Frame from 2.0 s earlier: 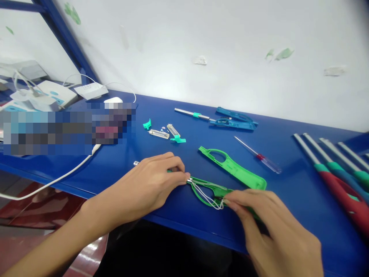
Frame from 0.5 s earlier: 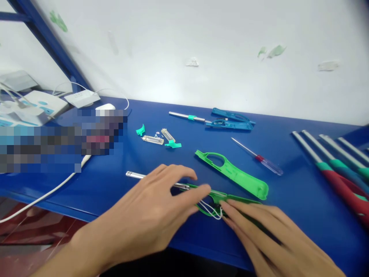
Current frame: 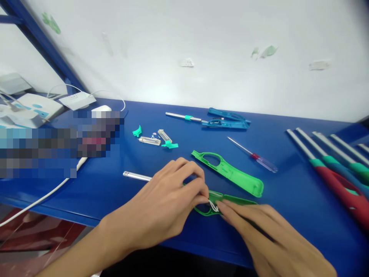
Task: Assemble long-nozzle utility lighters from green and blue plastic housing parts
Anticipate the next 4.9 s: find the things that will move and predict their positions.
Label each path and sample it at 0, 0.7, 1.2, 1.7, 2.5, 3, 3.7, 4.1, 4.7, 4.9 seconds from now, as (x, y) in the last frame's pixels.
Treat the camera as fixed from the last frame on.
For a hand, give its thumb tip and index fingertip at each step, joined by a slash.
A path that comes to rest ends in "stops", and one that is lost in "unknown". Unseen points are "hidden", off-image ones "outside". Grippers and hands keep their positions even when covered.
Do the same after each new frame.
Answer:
green lighter housing with metal nozzle: (211, 199) (210, 201) (214, 205) (214, 201) (214, 206) (205, 198) stops
left hand: (204, 195)/(203, 202) (199, 187)/(208, 192) (204, 195)/(218, 203) (208, 204)/(219, 203) (207, 199)/(230, 185) (196, 190)/(205, 186) (188, 192)/(197, 194) (189, 210)/(198, 195) (185, 206)/(198, 195) (188, 208)/(197, 198)
right hand: (249, 229)/(218, 206) (252, 230)/(217, 205) (252, 231)/(221, 210) (248, 235)/(221, 207) (239, 223)/(222, 202) (232, 203)/(214, 194) (226, 202)/(214, 196) (234, 205)/(215, 196) (221, 208)/(212, 201) (223, 207)/(211, 200)

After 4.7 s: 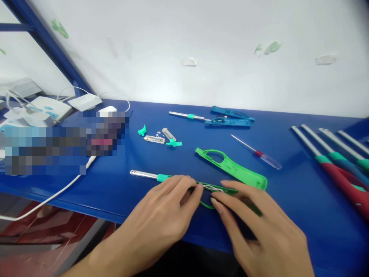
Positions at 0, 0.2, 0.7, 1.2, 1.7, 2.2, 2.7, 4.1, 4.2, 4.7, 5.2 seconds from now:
left hand: (190, 200)/(202, 191) (193, 202)/(201, 194) (186, 195)/(202, 191) (193, 202)/(205, 191) (192, 202)/(209, 190) (193, 204)/(210, 189) (189, 200)/(209, 186) (193, 198)/(204, 189) (190, 197)/(204, 188) (193, 196)/(202, 186) (183, 185)/(196, 175)
right hand: (224, 202)/(216, 196) (226, 202)/(214, 195) (229, 202)/(216, 192) (228, 201)/(218, 190) (225, 201)/(216, 191) (230, 201)/(219, 192) (229, 197)/(220, 188) (229, 197)/(220, 188) (228, 198)/(218, 190) (225, 203)/(216, 190) (251, 198)/(242, 183)

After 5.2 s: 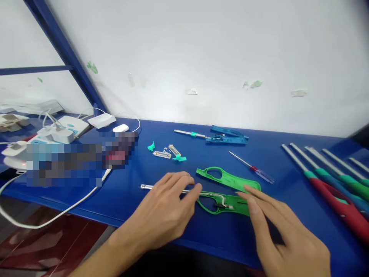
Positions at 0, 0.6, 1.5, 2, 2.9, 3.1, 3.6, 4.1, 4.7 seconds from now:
teal plastic trigger: (180, 158) (180, 158) (207, 186) (213, 199) (203, 188) (202, 191) (203, 190) (203, 198) (201, 194)
left hand: (190, 195)/(201, 186) (165, 161)/(170, 152) (204, 185)/(206, 188) (208, 199)/(218, 198) (207, 192)/(208, 186) (207, 190)/(206, 193) (205, 187)/(210, 185) (202, 188)/(207, 194) (199, 182)/(206, 188)
right hand: (248, 207)/(240, 193) (260, 182)/(254, 172) (242, 204)/(239, 200) (217, 202)/(220, 203) (226, 197)/(224, 197) (228, 199)/(225, 200) (229, 199)/(224, 197) (227, 201)/(223, 199) (226, 201)/(221, 199)

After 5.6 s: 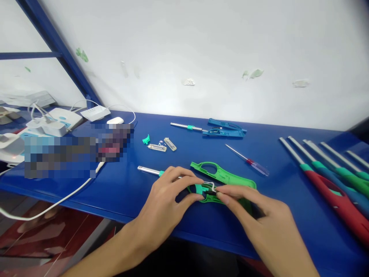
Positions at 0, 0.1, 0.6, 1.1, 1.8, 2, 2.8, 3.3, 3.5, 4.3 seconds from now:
teal plastic trigger: (201, 189) (202, 189) (205, 194) (206, 196) (207, 195) (208, 196) (204, 192) (206, 193) (206, 194) (210, 194)
left hand: (200, 191)/(204, 183) (201, 192)/(205, 183) (203, 196)/(208, 187) (198, 190)/(208, 190) (192, 190)/(209, 186) (192, 191)/(209, 188) (194, 186)/(205, 185) (196, 185)/(203, 181) (198, 184)/(201, 184) (192, 183)/(203, 186)
right hand: (222, 194)/(217, 193) (221, 194)/(217, 193) (222, 197)/(218, 195) (220, 197)/(217, 199) (224, 200)/(219, 203) (225, 203)/(220, 204) (219, 218)/(215, 198) (219, 206)/(215, 196) (209, 198)/(207, 189) (214, 199)/(209, 188)

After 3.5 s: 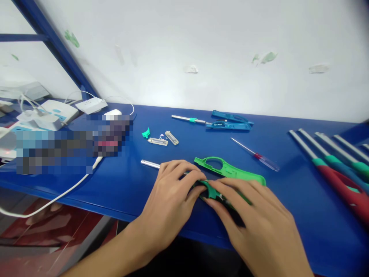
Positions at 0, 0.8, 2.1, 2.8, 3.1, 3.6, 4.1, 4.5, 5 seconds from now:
left hand: (202, 181)/(206, 181) (196, 179)/(208, 182) (191, 181)/(202, 178) (177, 180)/(199, 184) (174, 180)/(198, 183) (181, 180)/(199, 182) (181, 179)/(195, 181) (179, 180)/(195, 187) (174, 180)/(193, 186)
right hand: (215, 196)/(213, 186) (220, 196)/(215, 185) (221, 199)/(212, 186) (221, 198)/(213, 185) (221, 200)/(217, 187) (221, 199)/(216, 189) (222, 200)/(216, 189) (221, 200)/(215, 188) (261, 189)/(251, 176)

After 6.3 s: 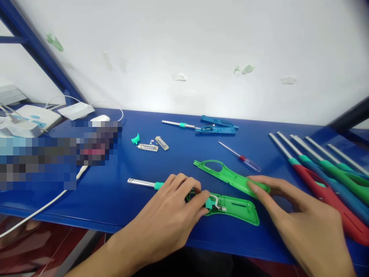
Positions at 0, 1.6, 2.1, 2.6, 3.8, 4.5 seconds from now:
green lighter housing with metal nozzle: (209, 202) (201, 202) stops
small clear gas canister: (162, 143) (162, 143) (162, 143) (157, 118) (155, 117) (188, 128)
left hand: (205, 206)/(212, 198) (151, 156)/(158, 153) (151, 138)/(164, 139) (157, 119)/(159, 116) (161, 100)/(168, 100) (195, 129)/(196, 126)

